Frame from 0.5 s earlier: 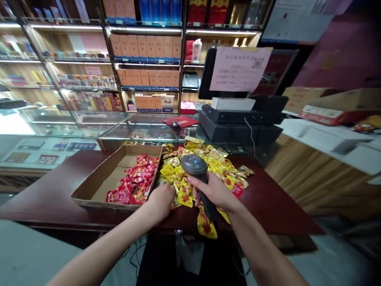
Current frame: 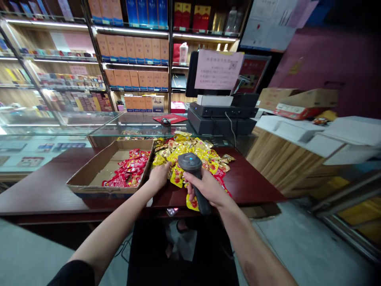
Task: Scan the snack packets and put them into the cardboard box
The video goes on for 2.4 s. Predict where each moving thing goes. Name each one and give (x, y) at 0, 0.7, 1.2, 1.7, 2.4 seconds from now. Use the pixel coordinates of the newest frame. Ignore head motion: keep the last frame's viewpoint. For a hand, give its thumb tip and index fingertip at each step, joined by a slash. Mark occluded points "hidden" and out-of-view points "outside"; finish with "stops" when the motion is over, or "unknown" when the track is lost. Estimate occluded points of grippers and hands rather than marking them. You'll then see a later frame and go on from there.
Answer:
black handheld barcode scanner: (193, 172) (187, 167) (178, 168) (173, 165) (175, 164)
red snack packet: (165, 166) (172, 151) (171, 146) (169, 140) (168, 139)
left hand: (165, 173)/(170, 163) (172, 151)/(168, 148) (169, 145)/(164, 144) (166, 138)/(161, 139) (166, 138)/(160, 139)
right hand: (182, 174)/(186, 177) (178, 165)/(182, 168) (170, 170)/(173, 172) (165, 168)/(167, 168) (166, 166)/(169, 167)

